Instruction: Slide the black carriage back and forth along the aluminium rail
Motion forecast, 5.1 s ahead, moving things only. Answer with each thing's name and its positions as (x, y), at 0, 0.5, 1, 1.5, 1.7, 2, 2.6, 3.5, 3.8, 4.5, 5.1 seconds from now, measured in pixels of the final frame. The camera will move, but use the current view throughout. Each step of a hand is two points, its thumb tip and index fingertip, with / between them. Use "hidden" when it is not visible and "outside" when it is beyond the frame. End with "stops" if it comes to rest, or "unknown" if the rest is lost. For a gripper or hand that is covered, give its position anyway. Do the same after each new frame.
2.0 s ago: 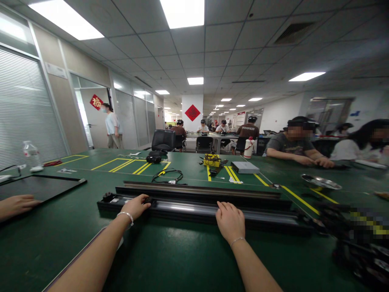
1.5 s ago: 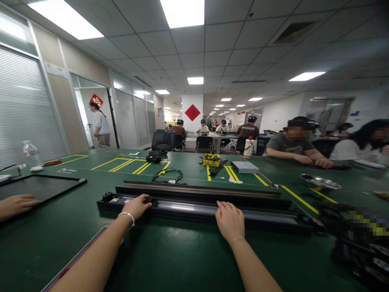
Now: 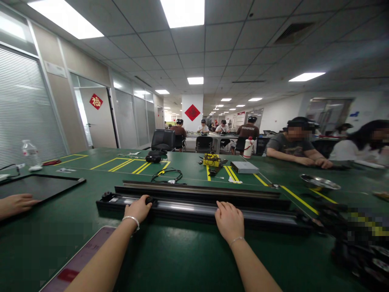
black rail carriage: (150, 200) (151, 202) (151, 202) (151, 204) (152, 204) (152, 205) (154, 204) (155, 205) (157, 205) stops
left hand: (150, 203)/(149, 198) (152, 202)/(148, 196) (153, 202)/(150, 197) (154, 203)/(149, 198) (153, 204)/(149, 198) (153, 205)/(149, 198) (155, 205)/(151, 198) (157, 206)/(153, 198) (157, 206)/(154, 198) (157, 207)/(156, 200) (158, 207)/(157, 201)

